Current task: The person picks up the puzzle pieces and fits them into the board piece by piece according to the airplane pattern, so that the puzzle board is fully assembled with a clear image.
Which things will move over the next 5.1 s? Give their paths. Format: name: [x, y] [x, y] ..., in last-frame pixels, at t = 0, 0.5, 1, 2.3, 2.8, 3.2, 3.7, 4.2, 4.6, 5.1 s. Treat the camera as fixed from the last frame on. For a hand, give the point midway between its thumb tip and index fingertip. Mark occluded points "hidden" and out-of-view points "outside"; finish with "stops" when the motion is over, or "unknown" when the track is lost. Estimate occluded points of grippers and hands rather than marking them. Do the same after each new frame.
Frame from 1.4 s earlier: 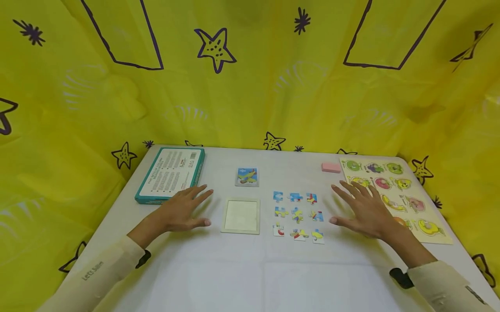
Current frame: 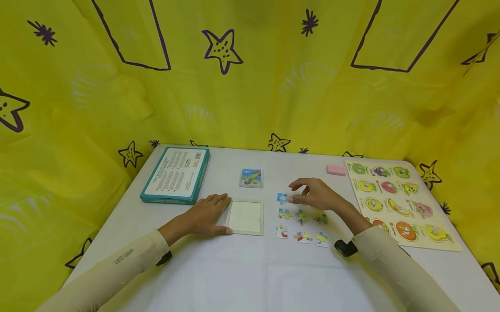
blue sky corner puzzle piece: [282, 198] [282, 198] [281, 198] [275, 190] [268, 194] [258, 199] [248, 204] [240, 203] [238, 204] [236, 206]
right hand: [293, 195] [285, 192] [284, 198] [277, 193] [268, 196] [262, 198] [250, 205] [245, 204] [243, 205] [240, 205]

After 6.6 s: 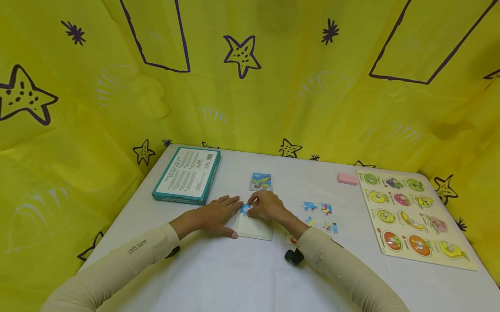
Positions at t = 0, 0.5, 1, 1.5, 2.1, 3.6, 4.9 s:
blue sky edge puzzle piece: [309, 206] [309, 206] [309, 206] [309, 206] [309, 206] [310, 206] [273, 207]
right hand: [251, 210] [252, 210] [267, 203] [307, 201] [316, 206] [314, 207] [276, 208]

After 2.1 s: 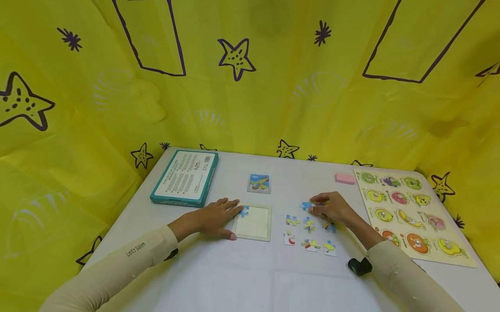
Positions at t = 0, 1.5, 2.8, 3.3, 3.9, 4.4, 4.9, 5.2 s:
blue sky edge puzzle piece: [307, 206] [307, 206] [270, 208] [257, 209] stops
right hand: [313, 206] [312, 207] [274, 209] [260, 211] stops

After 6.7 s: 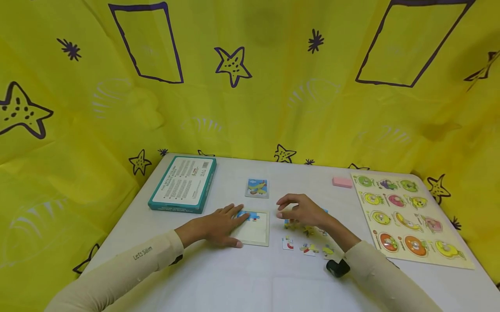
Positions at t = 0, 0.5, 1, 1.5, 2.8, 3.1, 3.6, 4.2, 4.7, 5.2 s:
blue and red airplane tail puzzle piece: [325, 211] [324, 212] [323, 212] [323, 213] [323, 212] [320, 210] [309, 208] [289, 207] [274, 210] [265, 213]
right hand: [282, 211] [315, 207] [324, 210] [326, 213] [325, 214] [322, 210] [310, 208] [289, 208] [276, 210] [269, 214]

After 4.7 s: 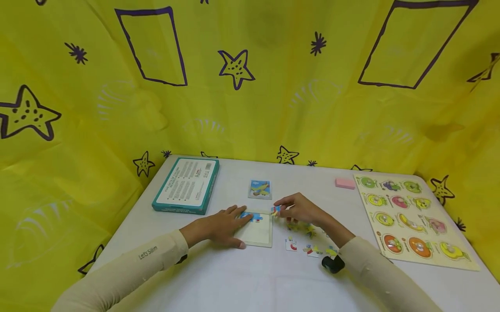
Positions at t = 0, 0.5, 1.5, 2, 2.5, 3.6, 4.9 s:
blue and red airplane tail puzzle piece: [277, 211] [268, 214] [266, 218] stops
right hand: [280, 211] [272, 215] [270, 221] [269, 221] [271, 218] [301, 225] [299, 229]

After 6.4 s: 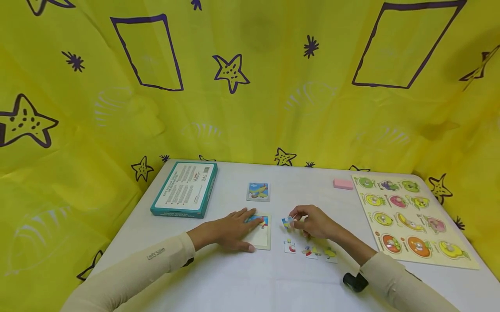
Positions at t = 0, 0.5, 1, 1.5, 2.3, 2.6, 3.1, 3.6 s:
blue and yellow airplane wing puzzle piece: [287, 224] [279, 225] [265, 226] [249, 225] [243, 226] stops
right hand: [293, 223] [284, 226] [270, 228] [255, 227] [248, 227] stops

